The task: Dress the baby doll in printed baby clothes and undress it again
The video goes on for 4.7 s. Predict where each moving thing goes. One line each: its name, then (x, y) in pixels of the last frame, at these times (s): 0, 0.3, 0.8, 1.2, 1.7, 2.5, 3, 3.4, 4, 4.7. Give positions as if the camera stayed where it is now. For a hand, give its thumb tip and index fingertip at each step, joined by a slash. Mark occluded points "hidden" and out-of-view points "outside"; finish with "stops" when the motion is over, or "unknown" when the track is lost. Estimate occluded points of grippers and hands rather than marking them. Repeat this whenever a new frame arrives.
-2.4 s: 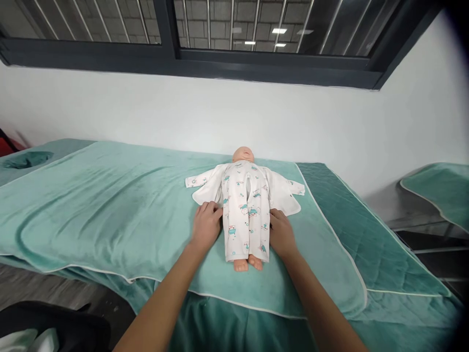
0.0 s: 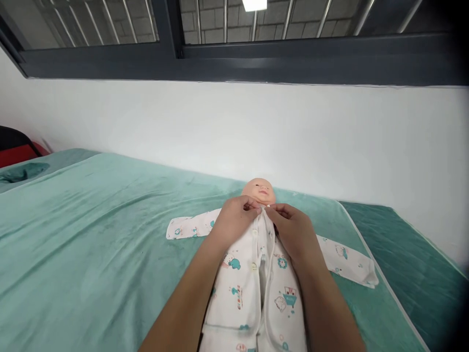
white printed baby shirt: (260, 261) (262, 262) (261, 262) (261, 262) (262, 263) (260, 262) (260, 263) (260, 267) (261, 270) (267, 272)
left hand: (260, 208)/(262, 213) (266, 204)/(265, 208) (263, 208)/(261, 206) (261, 212)/(260, 205) (259, 217)/(261, 211) (253, 215)/(266, 213) (254, 212)/(264, 211) (256, 222)/(260, 224) (261, 243)/(255, 245) (267, 243)/(265, 248)
right hand: (268, 208)/(267, 212) (267, 207)/(264, 207) (263, 211)/(262, 211) (261, 216)/(262, 215) (268, 209)/(273, 224) (272, 206)/(272, 227) (271, 208)/(267, 221) (263, 239)/(262, 220) (267, 250)/(273, 258) (275, 244)/(273, 249)

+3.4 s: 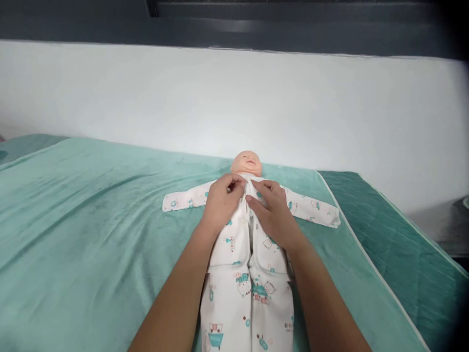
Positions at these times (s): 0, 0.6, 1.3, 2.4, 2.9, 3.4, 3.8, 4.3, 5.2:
left hand: (244, 184)/(247, 187) (249, 198)/(244, 203) (254, 197)/(253, 203) (258, 200)/(251, 198) (254, 225)/(248, 225) (257, 223)/(247, 226) (261, 227)/(252, 227) (259, 228)/(252, 227) (251, 224)/(249, 220)
right hand: (251, 197)/(250, 184) (255, 206)/(260, 212) (261, 198)/(260, 204) (250, 209)/(251, 201) (261, 236)/(263, 235) (260, 232)/(260, 234) (264, 234)/(257, 235) (265, 229)/(272, 238) (254, 216)/(260, 228)

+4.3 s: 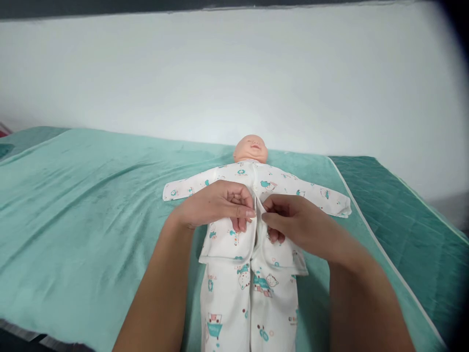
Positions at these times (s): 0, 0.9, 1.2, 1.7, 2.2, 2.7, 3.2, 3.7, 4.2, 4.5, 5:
left hand: (260, 217)/(253, 216) (251, 213)/(249, 209) (253, 213)/(250, 210) (254, 212)/(249, 209) (257, 215)/(248, 210) (251, 216)/(250, 209) (250, 215)/(251, 208) (245, 217)/(250, 207) (243, 217)/(246, 207) (245, 218)/(247, 212) (255, 212)/(250, 215)
right hand: (267, 218)/(275, 228) (254, 204)/(262, 217) (254, 204)/(262, 217) (256, 198)/(261, 216) (255, 198)/(260, 212) (254, 198)/(261, 212) (252, 198)/(260, 212) (253, 198)/(260, 212) (253, 200)/(259, 213) (250, 207)/(253, 212) (268, 188)/(269, 191)

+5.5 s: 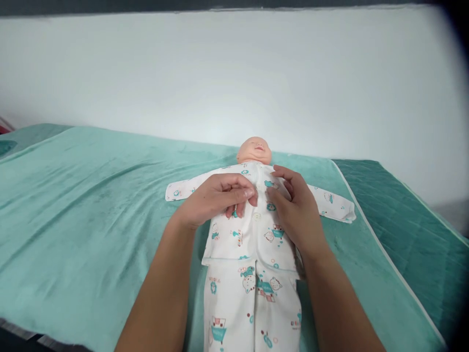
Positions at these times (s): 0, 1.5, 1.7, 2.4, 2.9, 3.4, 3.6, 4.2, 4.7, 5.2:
left hand: (255, 193)/(255, 202) (251, 174)/(251, 180) (245, 170)/(251, 167) (255, 178)/(265, 172) (255, 178)/(260, 176) (254, 178)/(260, 183) (254, 177)/(263, 166) (232, 179)/(238, 168) (175, 196)/(178, 178) (164, 194)/(170, 173)
right hand: (273, 188)/(273, 175) (257, 222)/(260, 173) (264, 199)/(265, 170) (261, 185)/(257, 171) (263, 186)/(260, 172) (265, 185)/(258, 176) (264, 186)/(257, 176) (274, 186)/(268, 172) (327, 223)/(341, 208) (330, 221)/(340, 207)

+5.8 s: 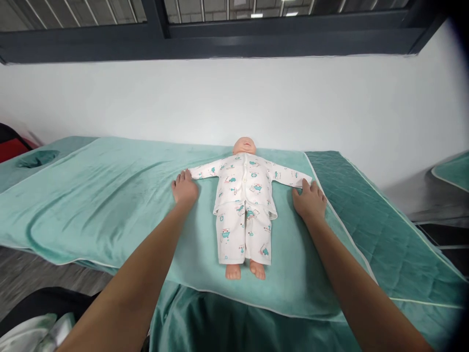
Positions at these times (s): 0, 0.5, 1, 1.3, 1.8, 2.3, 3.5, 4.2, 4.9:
right hand: (295, 188)/(304, 179) (251, 272)/(250, 252) (243, 264)/(238, 258) (252, 278)/(248, 266) (266, 259)/(261, 250) (265, 270)/(257, 256) (275, 272)/(271, 261) (245, 204)/(238, 203) (248, 206)/(243, 203)

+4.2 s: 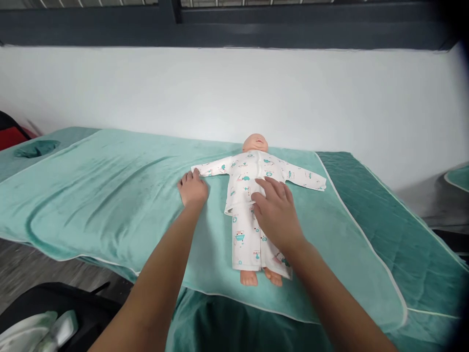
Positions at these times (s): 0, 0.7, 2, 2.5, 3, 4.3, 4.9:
left hand: (200, 180)/(196, 169) (199, 180)/(197, 169) (199, 181)/(197, 169) (198, 181)/(194, 169) (244, 187)/(236, 173) (242, 183)/(235, 173) (213, 167)/(219, 165)
right hand: (260, 203)/(252, 202) (265, 205)/(259, 202) (255, 174)/(258, 158) (286, 184)/(285, 186) (281, 182)/(275, 174) (282, 179)/(277, 169) (296, 172)/(283, 170)

